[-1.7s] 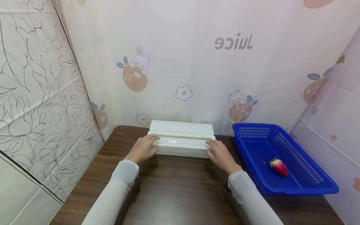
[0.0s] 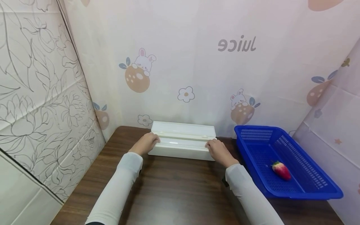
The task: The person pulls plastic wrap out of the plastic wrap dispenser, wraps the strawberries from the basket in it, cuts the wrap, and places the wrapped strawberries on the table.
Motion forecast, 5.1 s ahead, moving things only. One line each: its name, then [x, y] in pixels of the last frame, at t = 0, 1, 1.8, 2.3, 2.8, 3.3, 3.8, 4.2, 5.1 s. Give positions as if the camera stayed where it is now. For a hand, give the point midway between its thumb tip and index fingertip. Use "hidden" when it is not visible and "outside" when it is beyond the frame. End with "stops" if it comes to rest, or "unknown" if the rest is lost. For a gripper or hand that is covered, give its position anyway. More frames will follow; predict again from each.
clear plastic wrap sheet: [183, 144] [183, 142] [184, 142] [183, 142] [183, 141] [183, 140] [183, 137] [183, 136] [182, 133]
left hand: [163, 142] [163, 135] [163, 138] [163, 137] [162, 134] [161, 132] [161, 128] [160, 124] [159, 119]
right hand: [212, 147] [215, 141] [215, 141] [215, 141] [216, 139] [217, 136] [218, 133] [219, 130] [222, 125]

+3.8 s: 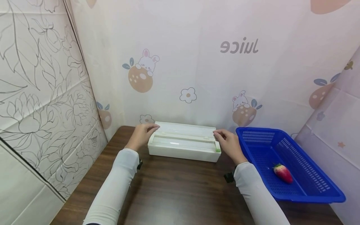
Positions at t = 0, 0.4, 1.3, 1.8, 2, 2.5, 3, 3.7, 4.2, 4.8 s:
clear plastic wrap sheet: [185, 137] [185, 136] [185, 133] [185, 132] [185, 131] [185, 129] [186, 127] [186, 125] stops
left hand: [163, 128] [163, 124] [162, 119] [161, 118] [161, 116] [161, 113] [161, 110] [160, 107] [158, 104] [156, 102]
right hand: [220, 133] [221, 130] [224, 126] [225, 124] [225, 123] [226, 119] [227, 117] [228, 114] [230, 113] [233, 111]

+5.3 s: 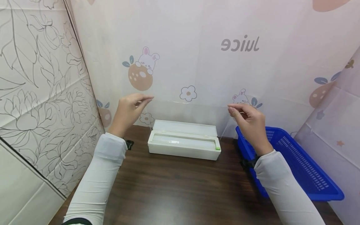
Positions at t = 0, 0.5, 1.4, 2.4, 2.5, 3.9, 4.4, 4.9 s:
clear plastic wrap sheet: [188, 120] [188, 120] [188, 121] [187, 136] [187, 138] [184, 172] [181, 181] [181, 185]
left hand: [156, 99] [155, 98] [153, 99] [148, 128] [147, 130] [157, 180] [152, 199] [152, 202]
right hand: [236, 108] [238, 108] [242, 110] [244, 134] [244, 137] [222, 191] [220, 205] [219, 209]

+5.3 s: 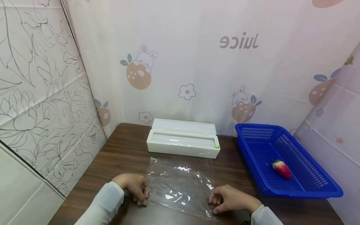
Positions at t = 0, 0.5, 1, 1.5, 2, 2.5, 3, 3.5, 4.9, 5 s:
left hand: [150, 202] [157, 181] [160, 167] [158, 162] [157, 160] [155, 159] [154, 161] [157, 164] [166, 173] [166, 173]
right hand: [219, 210] [218, 199] [223, 184] [229, 176] [241, 168] [258, 154] [270, 151] [272, 151] [282, 170] [282, 170]

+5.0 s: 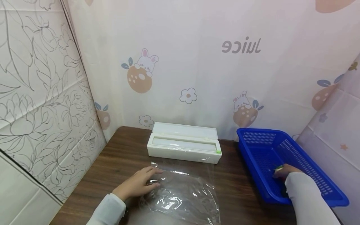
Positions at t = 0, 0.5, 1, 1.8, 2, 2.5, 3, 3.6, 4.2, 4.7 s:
red strawberry: [280, 171] [281, 172] [277, 166] [271, 156] [270, 154] [263, 152] [250, 157] [236, 167] [223, 175] [216, 178]
left hand: [166, 179] [164, 180] [162, 177] [157, 172] [157, 171] [154, 171] [153, 173] [158, 179] [163, 183] [167, 184]

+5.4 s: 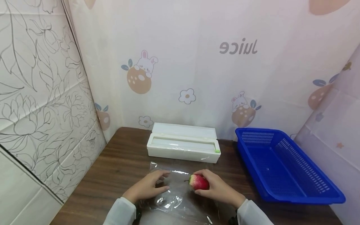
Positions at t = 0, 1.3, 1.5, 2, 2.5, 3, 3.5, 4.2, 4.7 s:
red strawberry: [199, 182] [183, 187] [182, 188] [179, 192] [179, 193] [178, 195] stops
left hand: [174, 181] [185, 188] [183, 189] [182, 193] [181, 193] [180, 195] [178, 193] [166, 212] [164, 215]
right hand: [200, 185] [187, 190] [187, 191] [185, 195] [184, 196] [183, 198] [185, 198] [194, 221] [195, 219]

